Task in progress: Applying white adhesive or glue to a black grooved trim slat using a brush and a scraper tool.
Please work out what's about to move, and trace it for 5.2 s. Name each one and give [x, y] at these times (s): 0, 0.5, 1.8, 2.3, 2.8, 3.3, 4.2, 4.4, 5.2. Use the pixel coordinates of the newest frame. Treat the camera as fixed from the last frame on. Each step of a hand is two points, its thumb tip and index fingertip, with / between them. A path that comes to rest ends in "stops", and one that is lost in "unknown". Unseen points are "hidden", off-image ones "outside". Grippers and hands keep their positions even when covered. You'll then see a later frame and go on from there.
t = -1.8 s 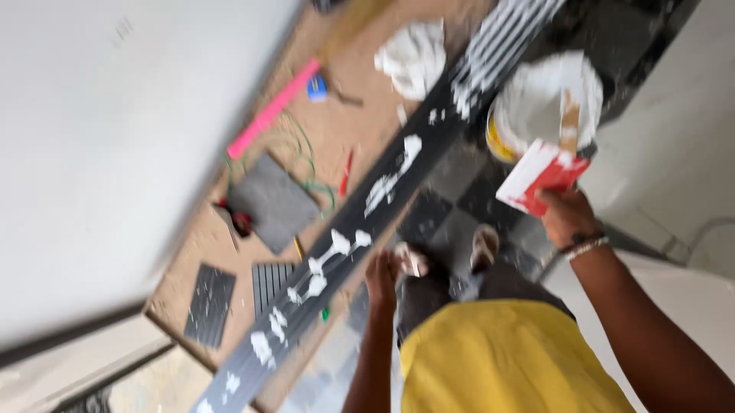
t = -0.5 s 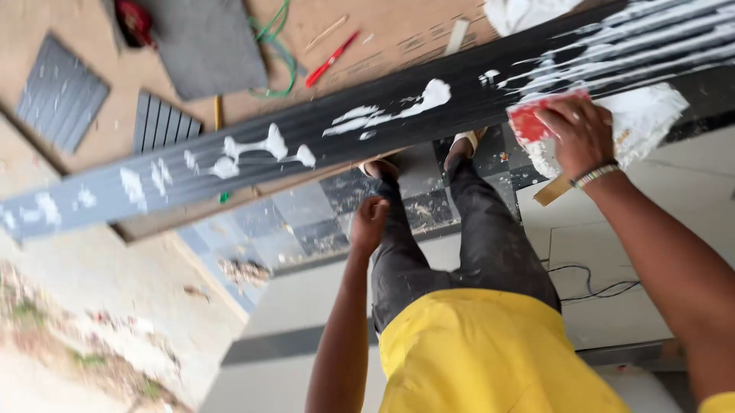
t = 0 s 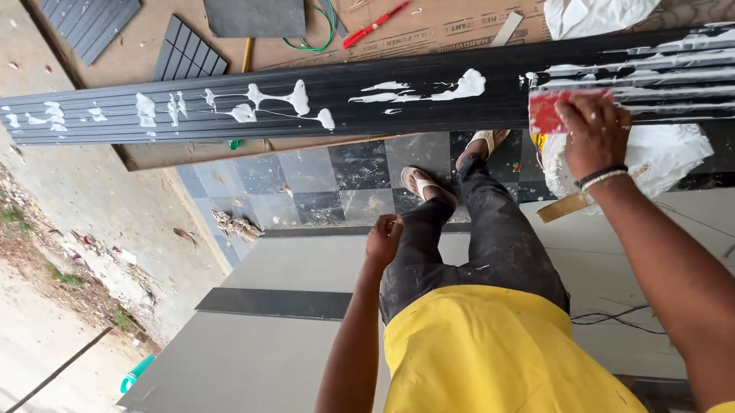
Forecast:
red plastic scraper: [567, 111] [474, 99] [524, 127] [566, 104] [604, 147] [521, 116] [323, 119] [293, 90] [317, 116]
left hand: [401, 222]/[394, 220] [387, 175]/[390, 176] [410, 157]/[424, 162] [415, 155]/[424, 162] [414, 160]/[419, 169] [403, 160]/[411, 159] [254, 168]/[264, 170] [247, 173]/[253, 175] [267, 134]/[285, 136]
right hand: [573, 129]/[560, 114] [481, 115]/[466, 98] [535, 135]/[520, 122] [578, 116]/[560, 100] [616, 166]/[615, 139] [528, 142]/[534, 108] [335, 129]/[317, 110] [304, 106]/[288, 88] [329, 118]/[313, 106]

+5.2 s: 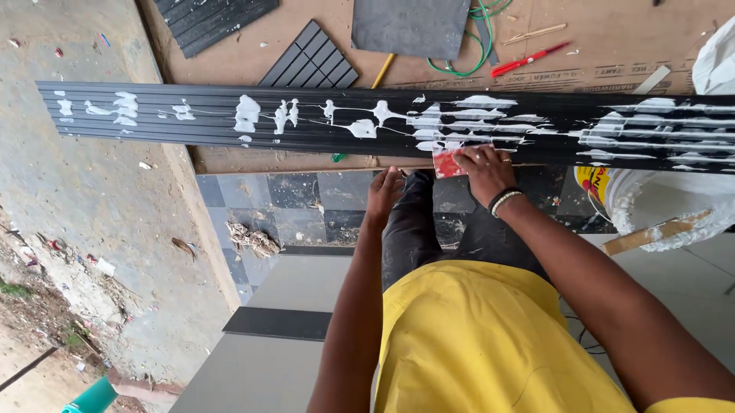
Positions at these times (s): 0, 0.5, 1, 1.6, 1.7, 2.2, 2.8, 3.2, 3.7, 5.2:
red plastic scraper: [462, 162] [477, 141] [506, 143] [543, 154] [533, 178] [537, 139] [613, 137] [577, 207] [538, 147] [372, 140]
left hand: [392, 171]/[399, 173] [382, 173]/[394, 169] [399, 177]/[411, 174] [423, 182]/[433, 182] [424, 183]/[433, 182] [432, 183]/[437, 183] [441, 177]/[445, 179] [437, 180]/[440, 182] [439, 175]/[443, 171] [289, 153]/[305, 158]
right hand: [477, 165]/[460, 152] [489, 155]/[472, 139] [514, 161]/[499, 142] [547, 175]/[537, 151] [548, 193]/[531, 172] [542, 159]/[532, 135] [618, 155]/[607, 133] [591, 213]/[574, 198] [550, 164]/[546, 141] [381, 154]/[368, 134]

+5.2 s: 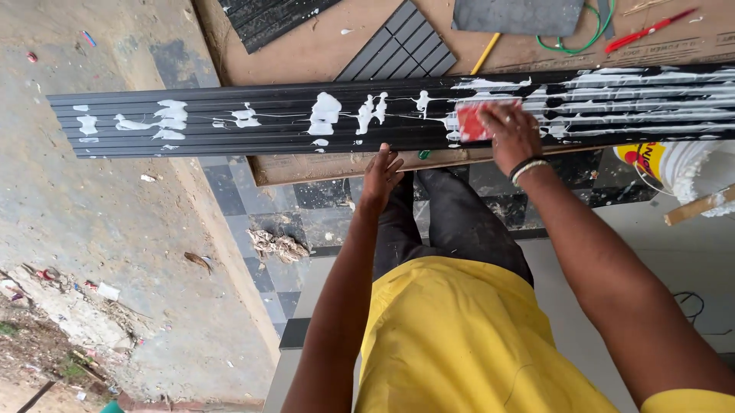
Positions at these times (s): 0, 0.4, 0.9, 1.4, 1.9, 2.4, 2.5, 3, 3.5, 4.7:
red plastic scraper: [487, 119] [536, 100] [518, 123] [463, 136] [365, 98] [312, 75] [315, 100] [260, 46] [234, 70] [213, 132]
left hand: [386, 148]/[388, 150] [378, 148]/[384, 150] [386, 143]/[383, 144] [376, 140]/[377, 137] [279, 132]/[297, 132] [231, 124]/[259, 129] [226, 124]/[259, 128] [181, 136]/[217, 133] [154, 148]/[188, 148] [114, 153]/[163, 154]
right hand: [499, 134]/[483, 113] [546, 120]/[538, 91] [530, 137]/[514, 119] [470, 145]/[457, 125] [373, 114]/[360, 92] [320, 95]/[306, 72] [325, 113]/[309, 91] [272, 61]/[255, 40] [250, 87]/[234, 66] [226, 141]/[210, 124]

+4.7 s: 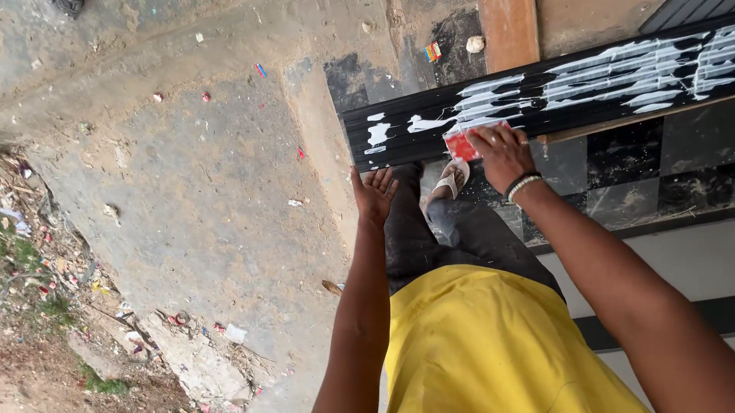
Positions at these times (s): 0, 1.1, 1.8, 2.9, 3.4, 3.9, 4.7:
red plastic scraper: [474, 142] [438, 169] [410, 174] [381, 164] [389, 135] [438, 119] [484, 169]
left hand: [352, 169]/[375, 169] [346, 163]/[391, 161] [347, 168]/[392, 160] [335, 184]/[380, 162] [334, 179]/[378, 164] [331, 174]/[378, 158] [334, 174]/[373, 163]
right hand: [490, 150]/[471, 134] [451, 178]/[437, 161] [423, 177]/[409, 159] [391, 171]/[378, 154] [401, 144]/[387, 127] [452, 133]/[436, 115] [496, 172]/[482, 154]

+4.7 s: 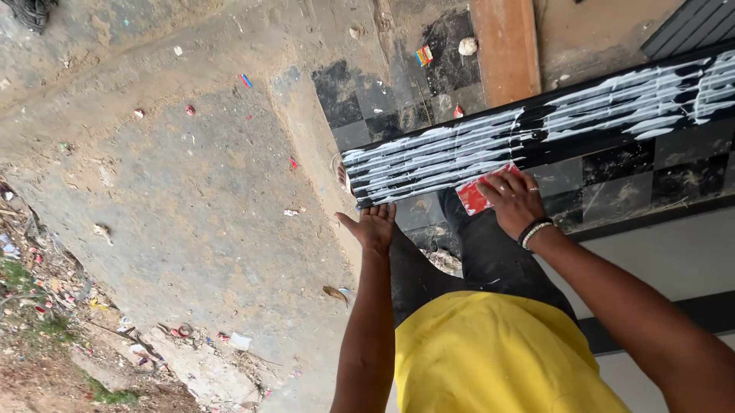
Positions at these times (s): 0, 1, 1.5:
red plastic scraper: [487, 189] [546, 125] [595, 74]
left hand: [336, 215]/[373, 195] [413, 207]/[437, 190] [427, 216]/[446, 196]
right hand: [500, 191]/[483, 175] [556, 136]/[539, 117] [602, 91]/[592, 69]

